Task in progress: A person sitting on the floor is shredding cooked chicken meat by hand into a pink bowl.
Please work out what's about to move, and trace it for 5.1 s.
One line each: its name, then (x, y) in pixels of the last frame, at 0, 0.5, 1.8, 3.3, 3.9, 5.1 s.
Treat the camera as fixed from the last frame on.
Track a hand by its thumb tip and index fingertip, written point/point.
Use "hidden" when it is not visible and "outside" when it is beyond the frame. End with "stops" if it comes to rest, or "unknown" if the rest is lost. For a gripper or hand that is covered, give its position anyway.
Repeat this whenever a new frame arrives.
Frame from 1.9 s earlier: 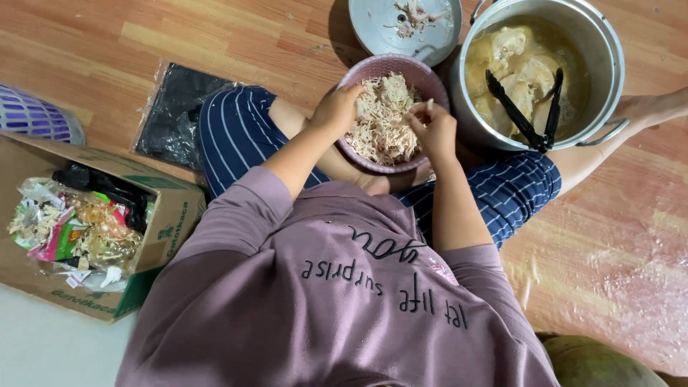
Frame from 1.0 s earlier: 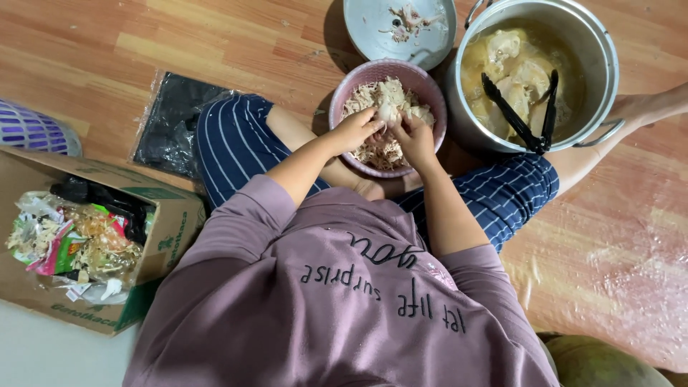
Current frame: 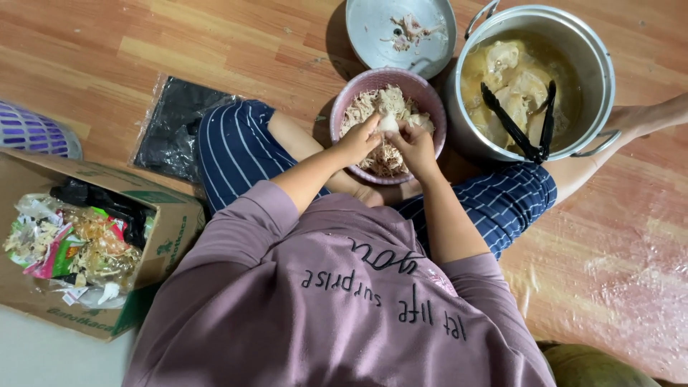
cooked chicken piece: (388, 123) (389, 121) (397, 136) (394, 129) (388, 126) (381, 129)
left hand: (380, 138)/(386, 121) (377, 131)/(375, 131) (392, 140)/(396, 138) (396, 127)/(394, 124) (395, 133)/(390, 120) (381, 136)/(381, 123)
right hand: (388, 135)/(389, 128) (398, 125)/(403, 121) (406, 142)/(410, 139) (422, 124)/(418, 127) (394, 134)/(397, 126) (408, 132)/(404, 130)

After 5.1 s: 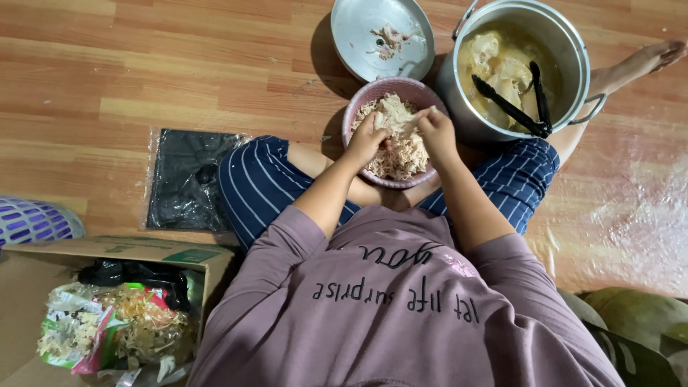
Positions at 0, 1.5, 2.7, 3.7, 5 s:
left hand: (388, 130)/(385, 118) (386, 129)/(378, 117) (372, 129)/(368, 121) (383, 121)/(382, 114) (390, 121)/(383, 115)
right hand: (419, 120)/(413, 120) (396, 129)/(403, 122) (395, 136)/(394, 134) (409, 125)/(404, 117) (391, 131)/(399, 132)

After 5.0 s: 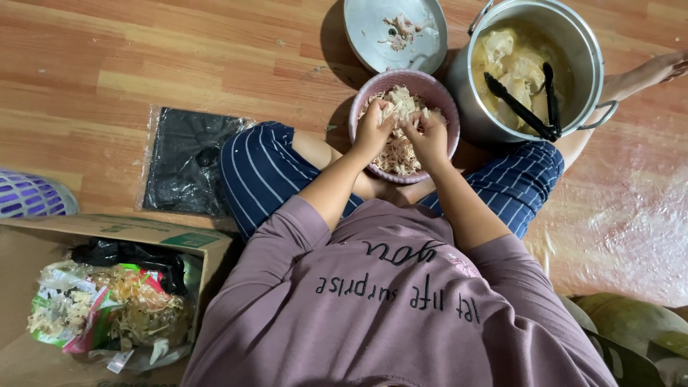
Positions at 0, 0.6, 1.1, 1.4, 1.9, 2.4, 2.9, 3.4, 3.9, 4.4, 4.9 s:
left hand: (399, 115)/(392, 108) (394, 119)/(393, 110) (398, 115)/(395, 109) (386, 109)/(377, 103) (387, 113)/(380, 102) (383, 110)/(381, 105) (388, 115)/(393, 105) (394, 119)/(395, 116) (396, 119)/(392, 114) stops
right hand: (401, 125)/(408, 126) (404, 125)/(407, 120) (404, 121)/(404, 123) (412, 121)/(411, 125) (421, 114)/(417, 125) (418, 126)/(414, 123) (409, 127)/(408, 117) (399, 127)/(403, 124) (400, 128)/(405, 127) (404, 128)/(406, 125) (408, 129)/(409, 128)

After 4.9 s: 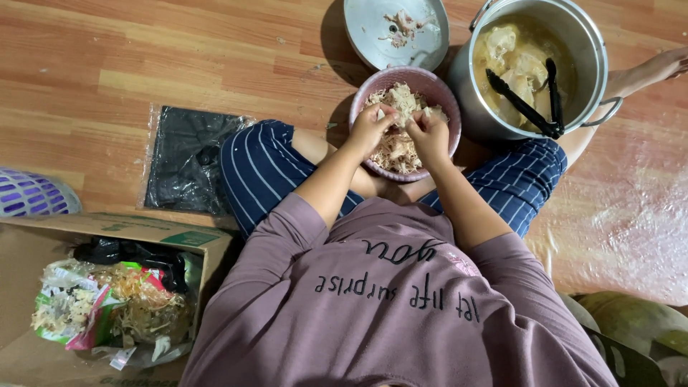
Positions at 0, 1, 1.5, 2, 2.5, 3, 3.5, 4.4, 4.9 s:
cooked chicken piece: (384, 114) (392, 113) (391, 117) (385, 108) (390, 116) (399, 116) (384, 112) (405, 117) (404, 114)
left hand: (398, 118)/(395, 112) (396, 117)/(395, 113) (392, 120)/(392, 117) (383, 113)/(385, 110) (385, 117)/(395, 103) (401, 123)/(395, 115) (384, 111)/(378, 110) (404, 124)/(400, 110) (401, 120)/(396, 108)
right hand: (408, 125)/(409, 124) (403, 119)/(405, 120) (401, 121)/(410, 120) (415, 109)/(418, 111) (383, 132)/(397, 127) (400, 123)/(408, 122) (409, 113)/(408, 114) (408, 126)/(412, 126) (420, 120)/(414, 116)

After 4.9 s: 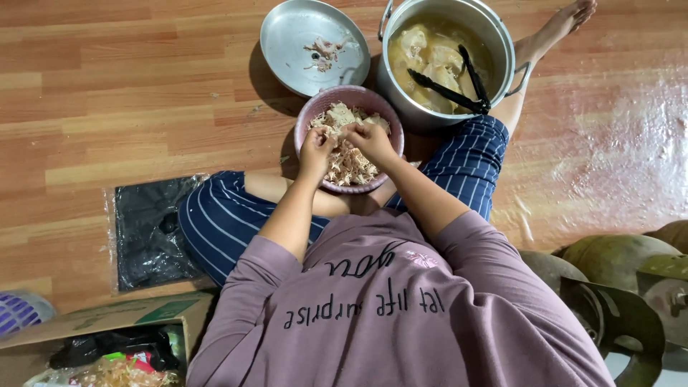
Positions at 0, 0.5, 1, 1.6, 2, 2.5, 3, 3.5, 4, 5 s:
cooked chicken piece: (334, 133) (341, 134) (332, 135) (322, 135) (320, 138) (326, 141) (323, 142) (329, 136) (316, 132) hidden
left hand: (334, 139)/(327, 130) (339, 144)/(335, 137) (333, 140)/(329, 132) (326, 139)/(328, 135) (322, 138)/(318, 135) (323, 143)/(322, 139) (322, 141)/(323, 136) (331, 142)/(320, 129) (319, 138)/(313, 130) (313, 139)/(311, 130)
right hand: (350, 135)/(344, 133) (356, 130)/(351, 126) (354, 126)/(350, 130) (342, 131)/(341, 130) (346, 128)/(343, 130) (336, 136)/(332, 136) (340, 136)/(335, 138) (343, 134)/(341, 135) (346, 112)/(346, 118) (316, 159)/(321, 156)

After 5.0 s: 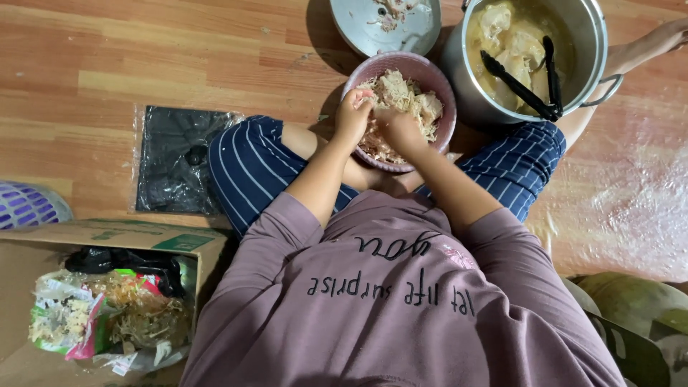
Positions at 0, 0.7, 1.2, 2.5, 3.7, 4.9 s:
large cooked chicken chunk: (396, 87) (413, 69) (363, 83) (367, 84) (392, 106) (398, 107)
left hand: (373, 102)/(373, 93) (366, 99)/(370, 89) (377, 97)/(359, 91) (380, 96)/(370, 86) (386, 113)/(389, 102) (391, 114)/(397, 109)
right hand: (372, 124)/(376, 123) (411, 82)/(415, 67) (383, 114)/(390, 102) (427, 90)/(428, 91) (435, 98)/(433, 105) (401, 114)/(410, 107)

